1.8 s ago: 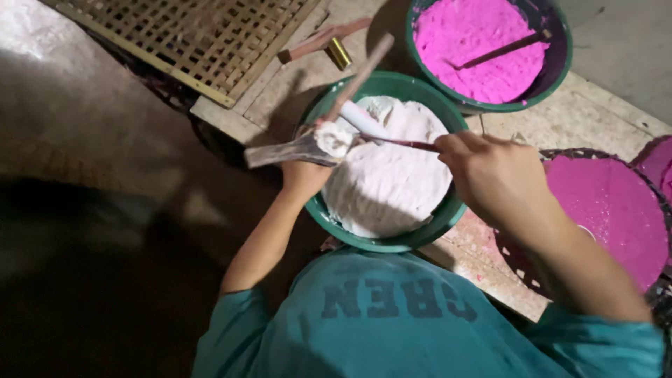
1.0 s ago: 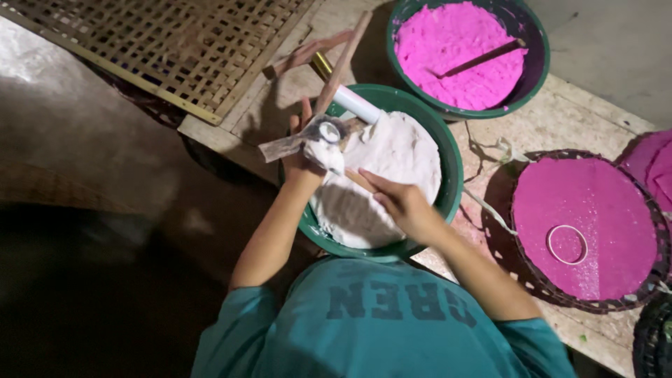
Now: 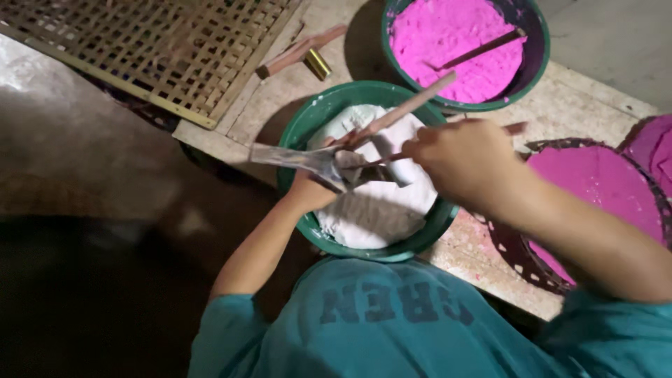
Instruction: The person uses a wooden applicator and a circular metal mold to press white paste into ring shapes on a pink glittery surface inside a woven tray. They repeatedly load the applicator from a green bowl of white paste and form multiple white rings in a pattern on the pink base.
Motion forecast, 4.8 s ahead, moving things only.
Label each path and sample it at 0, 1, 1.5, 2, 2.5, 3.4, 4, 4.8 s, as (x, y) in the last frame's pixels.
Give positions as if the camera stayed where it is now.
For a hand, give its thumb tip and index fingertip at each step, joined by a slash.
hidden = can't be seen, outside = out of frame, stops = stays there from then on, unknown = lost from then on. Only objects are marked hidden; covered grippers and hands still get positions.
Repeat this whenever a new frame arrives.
wooden paste press with brass nozzle and white plunger: (344, 160) (322, 135) (348, 139) (350, 116) (393, 116) (538, 228) outside outside
thin wooden spatula: (404, 155) (432, 136) (415, 156) (408, 165) (452, 179) (526, 245) stops
thin circular ring mold: (590, 239) (590, 239) (590, 239) (590, 239) (590, 239) (590, 239) (590, 239) outside
left hand: (360, 173)/(359, 148) (344, 146)/(335, 114) (361, 154)/(347, 107) (360, 131)/(355, 93) (396, 124)/(390, 70) (475, 249)/(493, 249) outside outside
right hand: (415, 159)/(407, 154) (457, 156)/(447, 147) (432, 167)/(418, 153) (434, 206)/(413, 165) (462, 199)/(451, 177) outside/(659, 189) outside outside

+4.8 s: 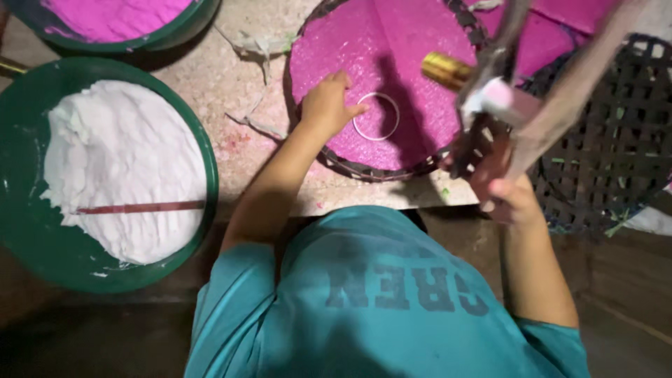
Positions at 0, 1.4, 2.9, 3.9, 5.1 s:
wooden paste press with brass nozzle and white plunger: (499, 103) (331, 111) (434, 95) (476, 84) (484, 67)
thin circular ring mold: (375, 117) (304, 142) (325, 134) (321, 73) (326, 93)
left hand: (367, 101)/(353, 76) (225, 73)/(235, 65) (321, 112)/(311, 67) (307, 121)/(289, 92) (328, 121)/(325, 115)
right hand: (489, 188)/(474, 118) (396, 111)/(409, 143) (480, 116)/(457, 132) (534, 125)/(456, 128) (471, 137)/(468, 103)

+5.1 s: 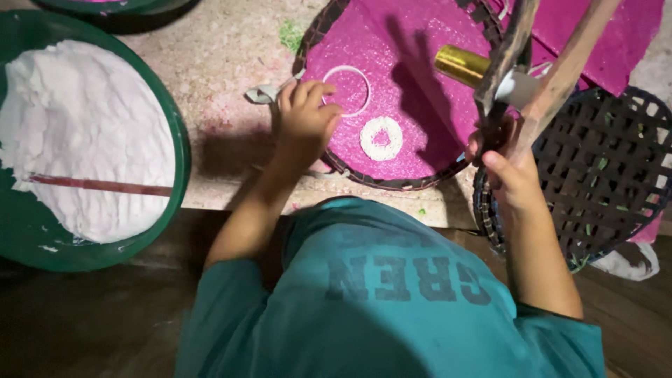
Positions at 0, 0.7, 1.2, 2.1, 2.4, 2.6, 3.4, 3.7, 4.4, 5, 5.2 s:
wooden paste press with brass nozzle and white plunger: (509, 88) (375, 107) (356, 91) (360, 96) (458, 83) (501, 83) (471, 82) (413, 226) (333, 156) (256, 120) (248, 127)
thin circular ring mold: (345, 91) (301, 113) (301, 113) (301, 113) (301, 113) (334, 107) (362, 52) stops
white paste ring: (381, 138) (381, 138) (381, 138) (381, 138) (381, 138) (381, 138) (381, 138) (381, 138) (380, 130) (380, 123) (397, 133)
left hand: (338, 118)/(337, 112) (242, 35)/(292, 19) (242, 35)/(266, 39) (261, 34)/(281, 40) (347, 89)/(343, 40) (350, 141)/(345, 75) (415, 129)/(442, 49) (398, 235)/(423, 213) (287, 174)/(310, 175) (273, 152)/(277, 148) (270, 148)/(270, 143)
right hand: (486, 158)/(484, 121) (425, 109)/(418, 148) (391, 100)/(412, 129) (394, 103)/(410, 127) (494, 110)/(483, 136) (544, 130)/(488, 135) (497, 168)/(498, 140) (470, 258)/(504, 192) (473, 106)/(459, 109) (384, 135)/(392, 112) (402, 132)/(402, 118)

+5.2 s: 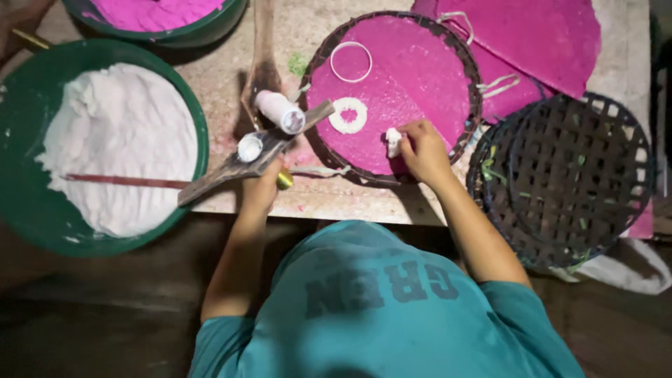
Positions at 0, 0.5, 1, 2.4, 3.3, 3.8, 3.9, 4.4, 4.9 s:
wooden paste press with brass nozzle and white plunger: (262, 136) (265, 153) (20, 271) outside outside outside outside outside outside
thin wooden spatula: (126, 181) (126, 181) hidden (73, 203) (71, 163) (65, 185) (81, 184) (121, 154) (139, 146)
white paste ring: (393, 142) (278, 152) hidden hidden hidden hidden hidden hidden hidden
left hand: (280, 155)/(280, 151) (280, 155)/(252, 140) (68, 261)/(47, 257) outside outside outside outside outside outside
right hand: (397, 140)/(396, 129) (310, 165)/(285, 147) (30, 211)/(4, 207) outside outside outside outside outside outside

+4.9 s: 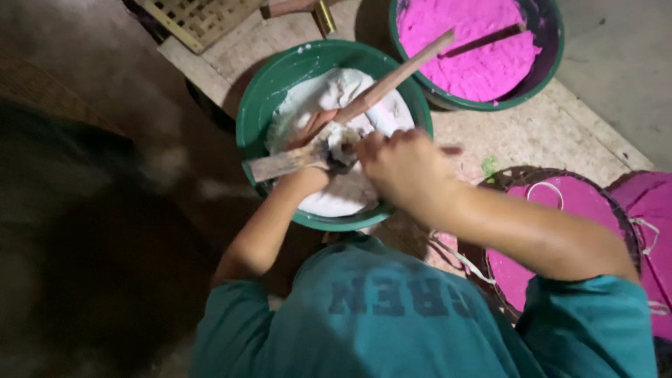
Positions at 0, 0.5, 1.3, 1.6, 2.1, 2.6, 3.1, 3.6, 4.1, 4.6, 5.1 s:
wooden paste press with brass nozzle and white plunger: (338, 142) (336, 108) (350, 103) (336, 97) (582, 263) (647, 318) outside outside outside (609, 282) outside
thin wooden spatula: (446, 151) (371, 129) (405, 141) (403, 147) (385, 135) stops
thin circular ring mold: (545, 197) (545, 197) (545, 197) (545, 197) (545, 197) (545, 197) (545, 197) (545, 197) (568, 228) outside outside
round woven tray with pink liner: (556, 247) (556, 247) (556, 247) (556, 247) (556, 247) (556, 247) (601, 245) (658, 250) outside stops
left hand: (346, 156)/(340, 118) (342, 111)/(322, 85) (359, 96)/(308, 54) (359, 129)/(362, 124) (542, 274)/(553, 250) (610, 331)/(617, 312) (588, 186)/(592, 164) (564, 235)/(570, 199) (576, 246)/(581, 243) (666, 180)/outside (663, 175)/outside
right hand: (387, 162)/(382, 149) (397, 166)/(378, 121) (421, 162)/(413, 138) (422, 162)/(415, 137) outside outside outside/(647, 355) outside outside outside/(601, 315) outside/(656, 315)

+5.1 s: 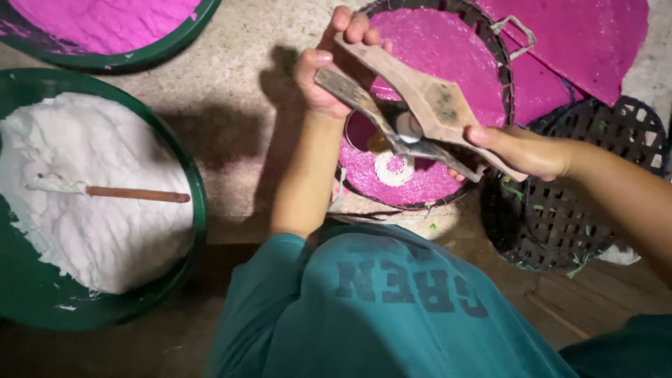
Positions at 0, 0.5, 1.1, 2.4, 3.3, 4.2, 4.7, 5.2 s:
wooden paste press with brass nozzle and white plunger: (420, 118) (378, 117) (378, 101) (549, 127) (570, 137) (442, 113) (375, 83) (383, 76)
thin circular ring mold: (362, 131) (362, 131) (362, 131) (375, 135) (374, 107) stops
left hand: (323, 55)/(338, 26) (271, 50)/(293, 43) (279, 20)/(303, 24) (369, 152)/(373, 71) (339, 111)/(327, 76) (345, 58)/(385, 25) (264, 24)/(290, 28) (296, 27)/(310, 31)
right hand: (474, 133)/(455, 152) (421, 131)/(422, 153) (415, 125)/(413, 128) (607, 190)/(518, 156) (609, 197)/(531, 163) (488, 142)/(449, 160) (412, 93)/(416, 106) (420, 88)/(438, 110)

